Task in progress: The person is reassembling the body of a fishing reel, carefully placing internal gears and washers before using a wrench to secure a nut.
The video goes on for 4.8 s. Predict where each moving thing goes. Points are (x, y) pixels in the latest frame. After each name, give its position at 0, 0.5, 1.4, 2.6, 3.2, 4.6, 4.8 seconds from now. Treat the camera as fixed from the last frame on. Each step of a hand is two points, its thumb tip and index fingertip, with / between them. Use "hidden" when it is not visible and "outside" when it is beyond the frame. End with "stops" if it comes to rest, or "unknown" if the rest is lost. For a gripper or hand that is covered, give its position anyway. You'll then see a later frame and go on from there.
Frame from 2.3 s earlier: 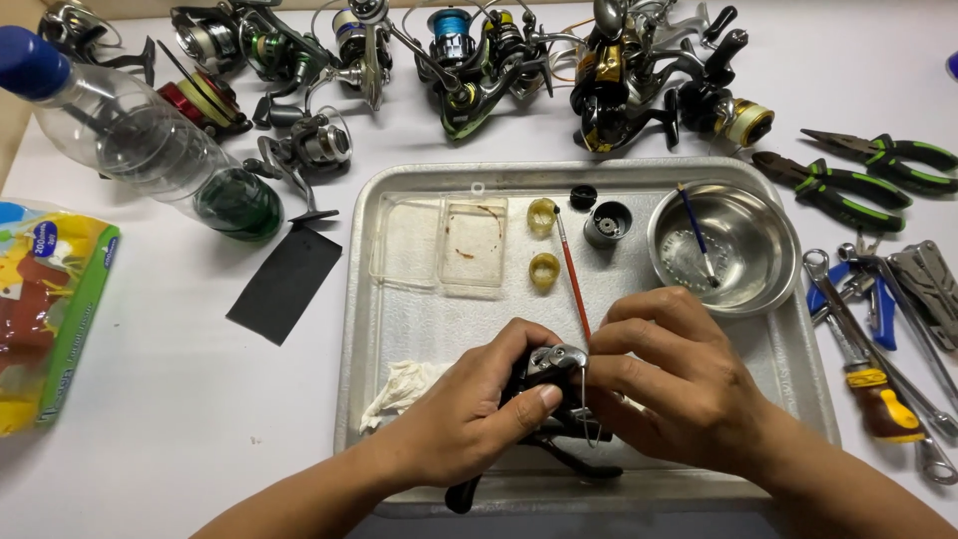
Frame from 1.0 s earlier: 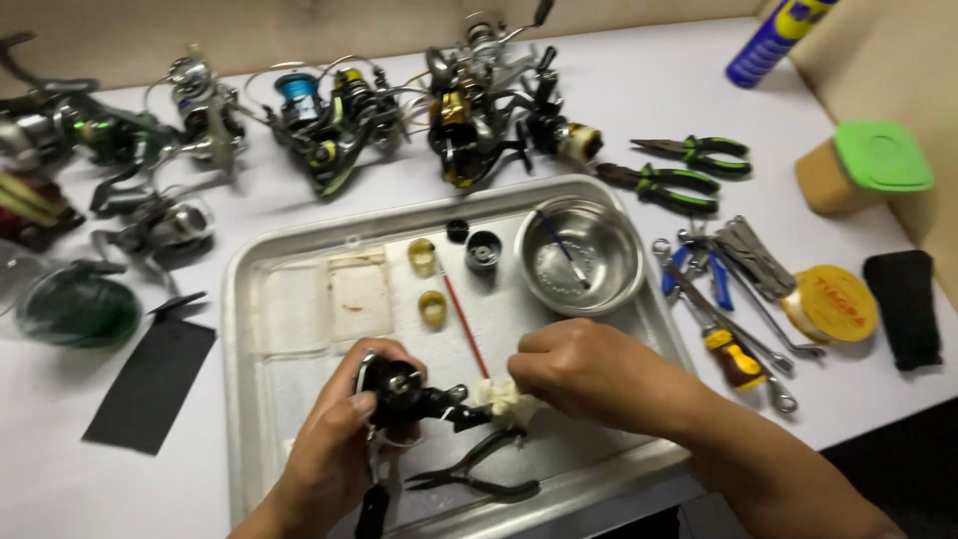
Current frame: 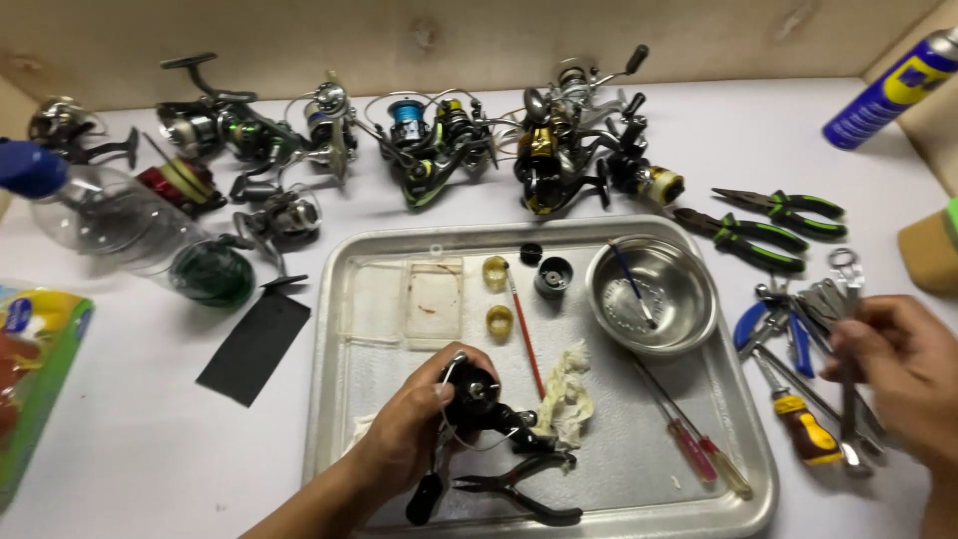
black spinning reel body with wire bail: (473, 401) (485, 440) (481, 480) (458, 427) (460, 414) stops
silver double-ended ring wrench: (850, 362) (682, 421) (629, 359) (611, 461) (631, 413) (609, 434) (608, 433)
left hand: (455, 387)/(485, 389) (467, 419)/(508, 426) (472, 446)/(519, 464) (424, 391)/(480, 408) (442, 376)/(479, 415) stops
right hand: (850, 323)/(845, 322) (650, 429)/(623, 426) (556, 449)/(547, 436) (541, 449)/(540, 446) (620, 375)/(564, 347) (599, 430)/(569, 357) (596, 431)/(568, 355)

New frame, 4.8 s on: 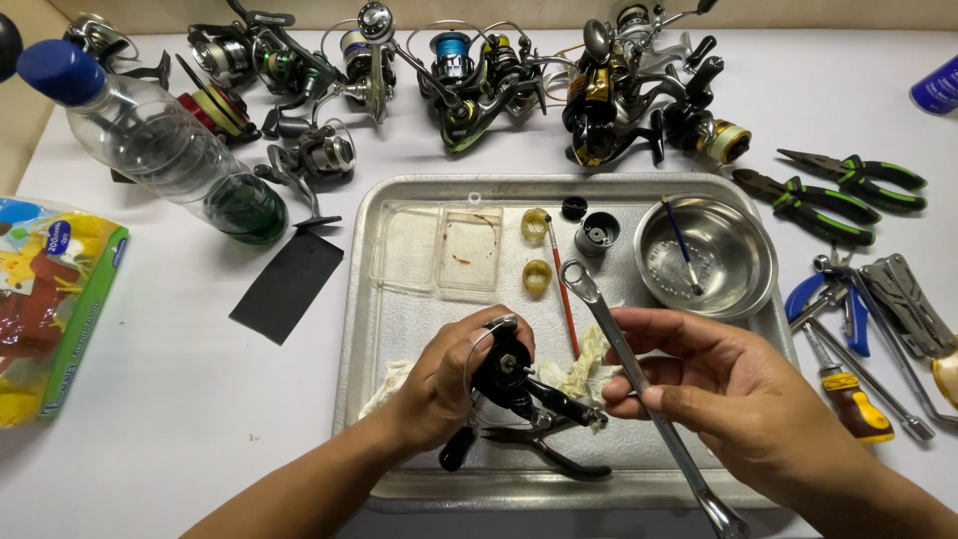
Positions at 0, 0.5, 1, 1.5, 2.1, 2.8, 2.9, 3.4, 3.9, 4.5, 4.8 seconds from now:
black spinning reel body with wire bail: (503, 371) (513, 385) (519, 421) (522, 432) (512, 417) (501, 396) (500, 396) (506, 414) (509, 424) (498, 397) (489, 378)
silver double-ended ring wrench: (651, 398) (701, 362) (677, 329) (674, 320) (662, 325) (639, 368) (641, 373) (666, 335) (656, 321) (642, 388) (632, 434)
left hand: (491, 330)/(522, 367) (482, 346)/(531, 382) (506, 372)/(555, 404) (515, 379)/(557, 416) (499, 366)/(545, 400) (480, 352)/(527, 378) (478, 350)/(526, 377) (495, 365)/(550, 387) (497, 371)/(547, 408) (477, 350)/(523, 379) (458, 339)/(506, 348)
right hand: (640, 395)/(611, 317) (636, 394)/(611, 372) (590, 406)/(558, 388) (583, 413)/(582, 400) (590, 398)/(593, 393) (571, 395)/(589, 390) (569, 395)/(590, 397) (581, 408)/(585, 393) (588, 407)/(620, 391) (568, 408)/(611, 408) (554, 416)/(596, 413)

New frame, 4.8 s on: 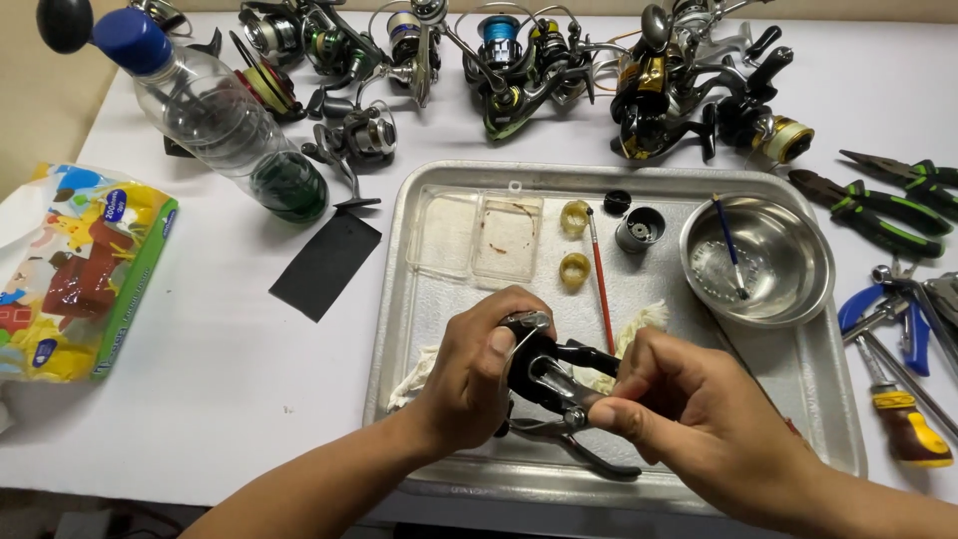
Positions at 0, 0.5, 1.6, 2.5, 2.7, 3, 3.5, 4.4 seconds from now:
black spinning reel body with wire bail: (531, 370) (545, 398) (552, 423) (536, 388) (529, 376) (522, 370) (534, 385) (553, 416)
silver double-ended ring wrench: (674, 437) (736, 334) (700, 304) (694, 380) (677, 410) (661, 436) (710, 375) (708, 308)
left hand: (505, 329)/(548, 341) (534, 349)/(577, 382) (550, 364)/(590, 410) (517, 338)/(560, 366) (502, 335)/(550, 347) (488, 335)/(536, 336) (514, 328)/(555, 365) (550, 360)/(587, 390)
right hand: (592, 413)/(636, 413) (635, 397)/(668, 383) (615, 410)/(666, 382) (609, 404)/(655, 402) (599, 399)/(642, 401) (594, 398)/(637, 402) (627, 406)/(664, 404) (623, 405)/(664, 383)

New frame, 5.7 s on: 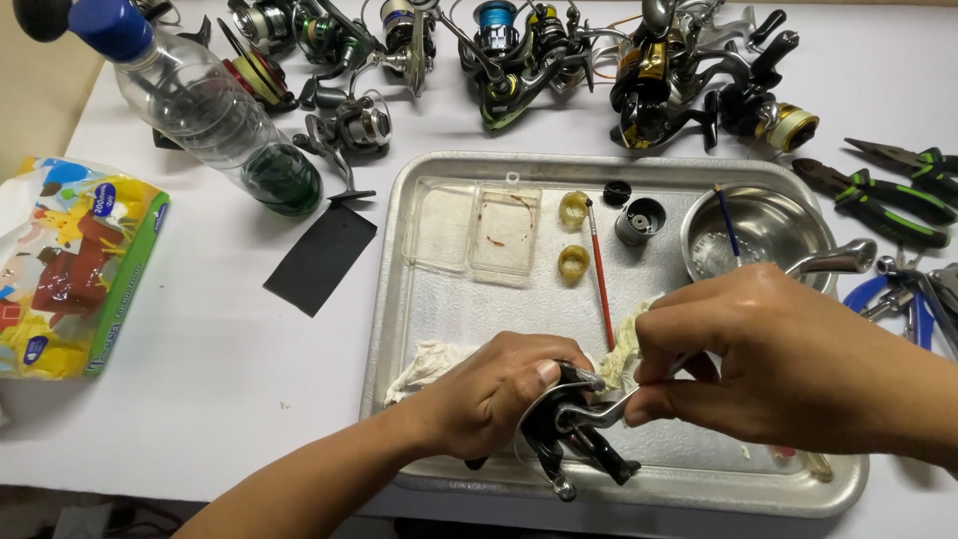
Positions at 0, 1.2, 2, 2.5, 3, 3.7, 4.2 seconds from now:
black spinning reel body with wire bail: (552, 421) (548, 415) (533, 393) (529, 393) (523, 389) (521, 390) (526, 374)
silver double-ended ring wrench: (713, 332) (705, 336) (694, 344) (688, 364) (675, 369) (670, 375) (661, 363)
left hand: (554, 363)/(583, 400) (551, 349)/(582, 401) (523, 342)/(570, 368) (523, 323)/(563, 363) (506, 322)/(554, 359) (496, 329)/(548, 360) (513, 304)/(552, 352)
right hand: (629, 418)/(667, 401) (608, 406)/(646, 406) (603, 398)/(644, 394) (588, 413)/(645, 405) (582, 407)/(635, 405) (577, 411)/(630, 409) (591, 409)/(630, 394)

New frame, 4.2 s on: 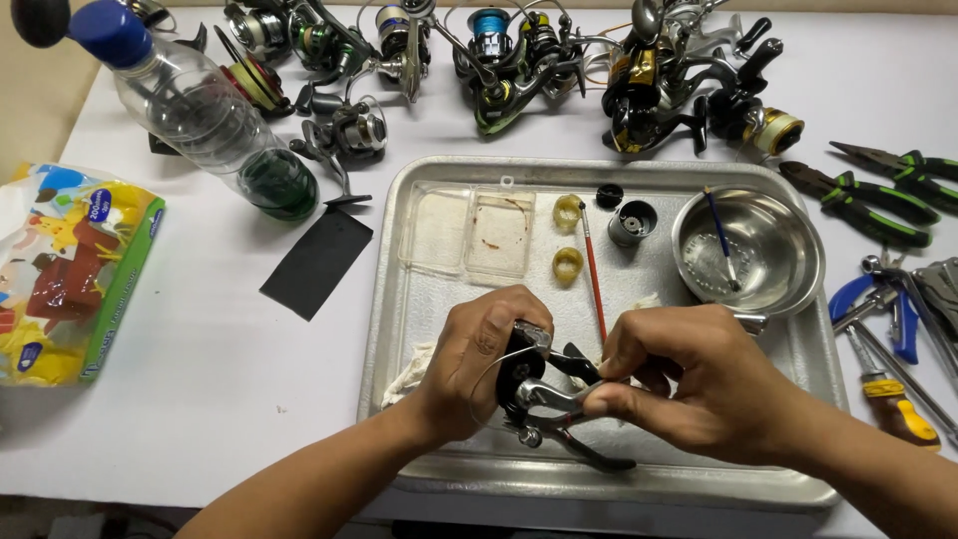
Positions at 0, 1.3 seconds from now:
black spinning reel body with wire bail: (521, 374) (505, 347)
left hand: (508, 305)/(546, 352) (490, 276)/(531, 332)
right hand: (586, 408)/(623, 393) (845, 314)/(844, 296)

